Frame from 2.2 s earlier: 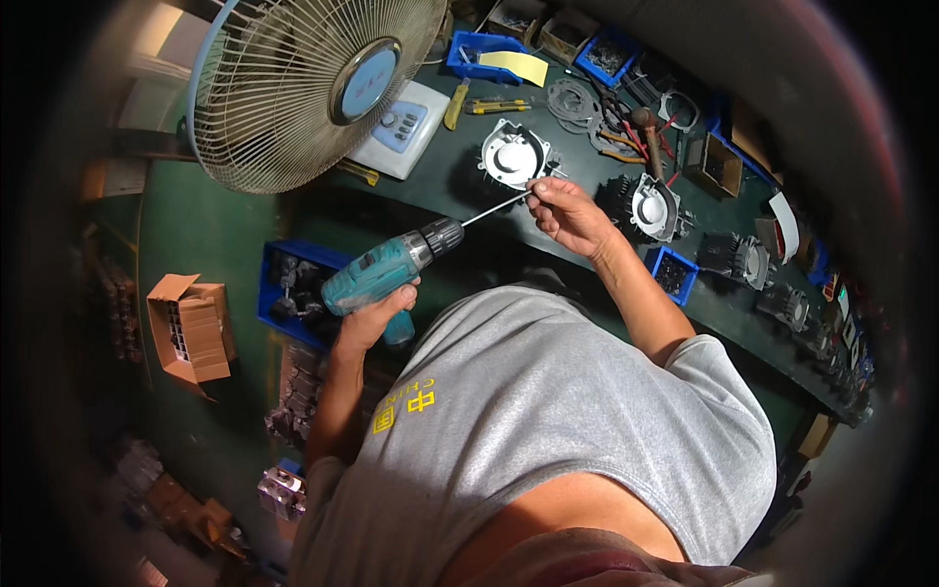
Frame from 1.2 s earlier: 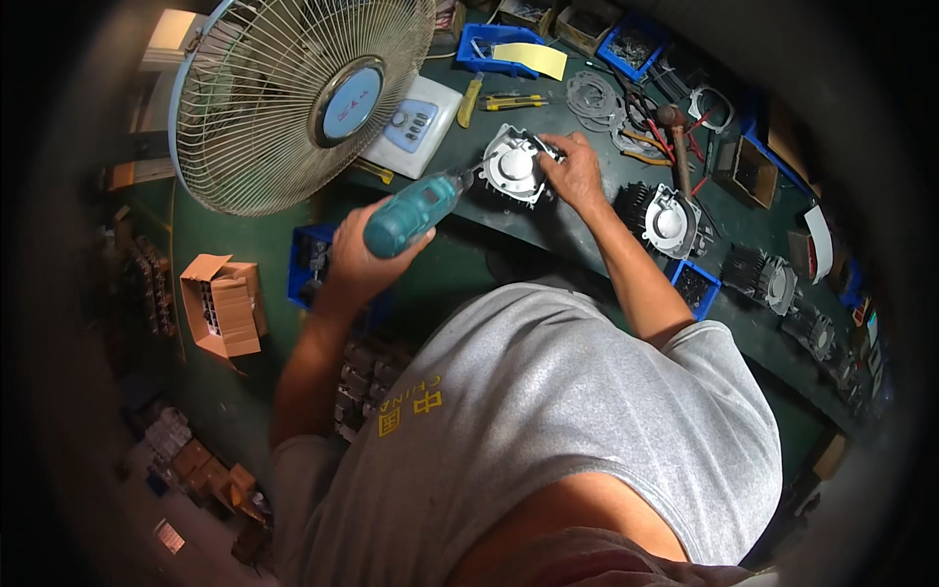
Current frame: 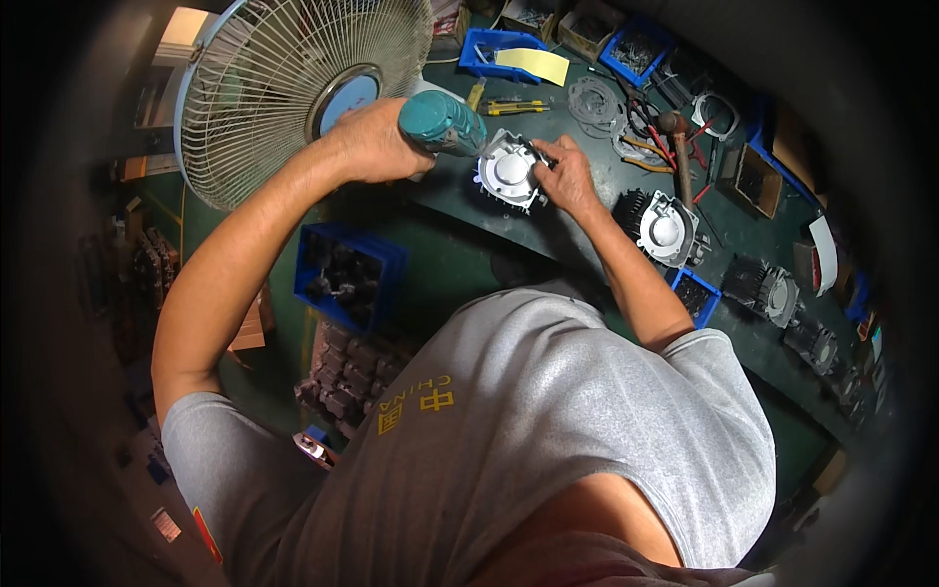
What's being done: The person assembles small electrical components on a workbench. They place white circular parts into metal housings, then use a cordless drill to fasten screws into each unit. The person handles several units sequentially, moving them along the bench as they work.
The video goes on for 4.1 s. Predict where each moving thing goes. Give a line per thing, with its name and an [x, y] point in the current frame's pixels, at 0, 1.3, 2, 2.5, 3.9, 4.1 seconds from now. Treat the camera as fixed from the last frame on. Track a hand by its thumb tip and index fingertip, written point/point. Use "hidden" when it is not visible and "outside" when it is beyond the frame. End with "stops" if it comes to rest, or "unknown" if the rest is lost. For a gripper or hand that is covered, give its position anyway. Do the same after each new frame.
teal cordless drill: [439, 123] [448, 114] [390, 215] [400, 236] [387, 247] [391, 242]
left hand: [424, 163]/[424, 140] [440, 158]/[439, 131] [422, 239]/[423, 231] [432, 261]/[432, 247] [421, 268]/[420, 254] [421, 267]/[419, 257]
right hand: [540, 164]/[535, 143] [540, 160]/[538, 143] [585, 179]/[580, 159] [581, 168]/[572, 159] [566, 167]/[564, 165] [564, 160]/[569, 155]

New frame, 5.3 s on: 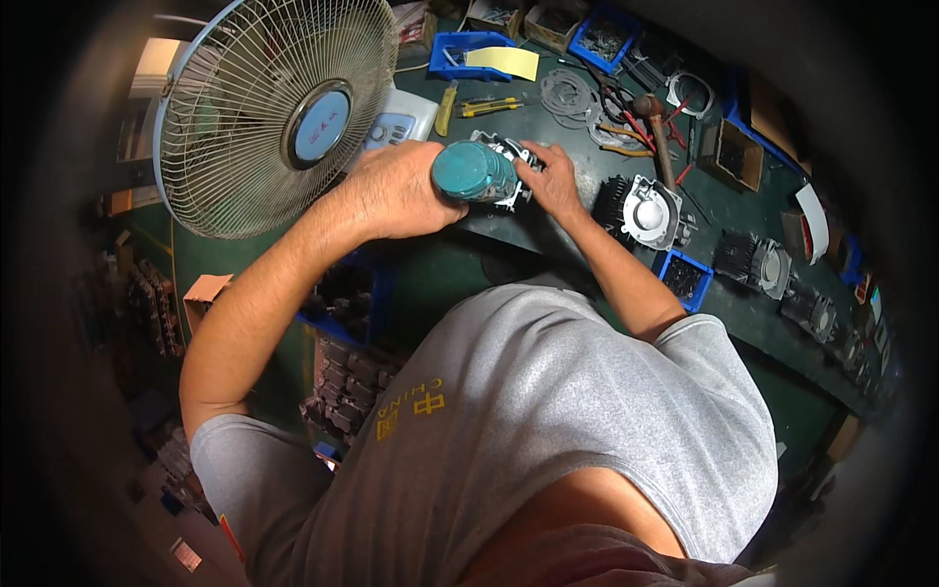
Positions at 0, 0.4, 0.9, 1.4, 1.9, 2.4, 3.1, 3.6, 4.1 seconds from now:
teal cordless drill: [472, 173] [471, 177] [467, 184] [418, 166] [417, 155] [426, 129] [444, 96] [451, 90] [453, 85]
left hand: [455, 213]/[450, 184] [454, 211]/[445, 188] [456, 218]/[448, 197] [432, 206]/[425, 175] [431, 190]/[439, 156] [433, 171]/[431, 142] [434, 136]/[449, 111] [442, 132]/[452, 94] [437, 134]/[451, 106]

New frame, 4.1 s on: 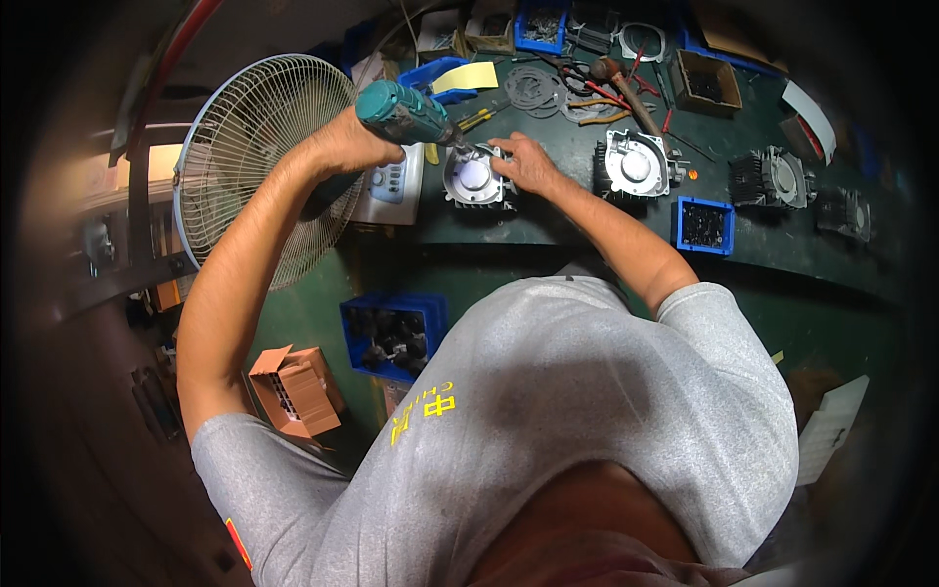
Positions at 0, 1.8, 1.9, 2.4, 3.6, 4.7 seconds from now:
teal cordless drill: [401, 113] [341, 197] [341, 199] [407, 251] [780, 281] [884, 280]
small black screw: hidden hidden hidden [563, 133] [872, 257] [908, 356]
left hand: [401, 157]/[408, 130] [374, 228]/[364, 204] [376, 230]/[366, 206] [455, 272]/[439, 250] [791, 314]/[782, 280] [883, 308]/[877, 293]
right hand: [496, 163]/[492, 144] [528, 140]/[522, 144] [529, 138]/[522, 143] [579, 133]/[571, 124] [876, 260]/[873, 251] [909, 356]/[908, 351]

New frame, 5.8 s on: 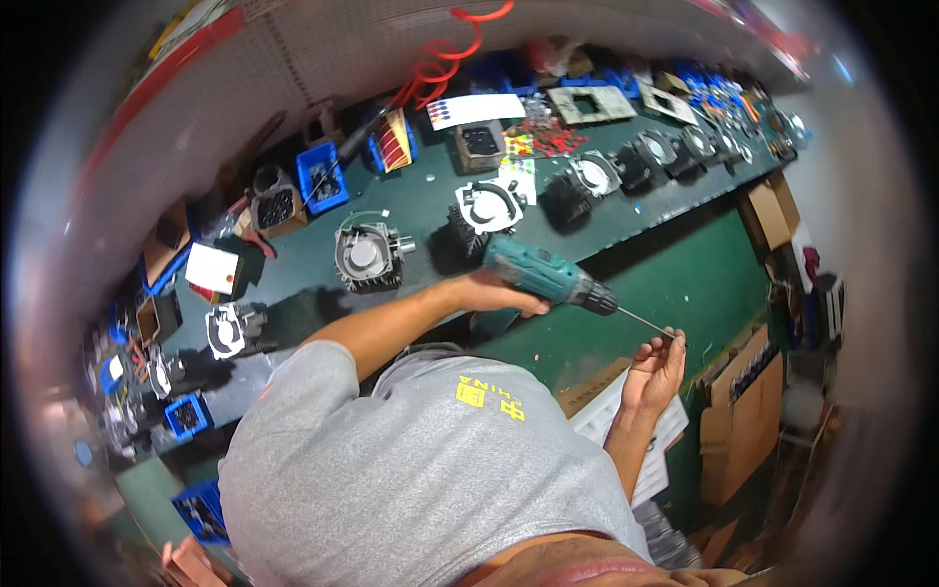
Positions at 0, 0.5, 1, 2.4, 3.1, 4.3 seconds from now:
teal cordless drill: [540, 273] [518, 214] [417, 265] [276, 383] [277, 367] [283, 369]
small black screw: [676, 339] [660, 222] [555, 149] [297, 232] [304, 222] [308, 222]
left hand: [542, 315]/[544, 307] [540, 245]/[535, 244] [455, 273]/[452, 262] [293, 376]/[300, 366] [294, 363]/[300, 353] [300, 364]/[305, 354]
right hand: [682, 343]/[678, 333] [665, 222]/[655, 216] [554, 153]/[545, 147] [335, 161]/[333, 164] [335, 174]/[332, 172] [340, 169]/[336, 173]

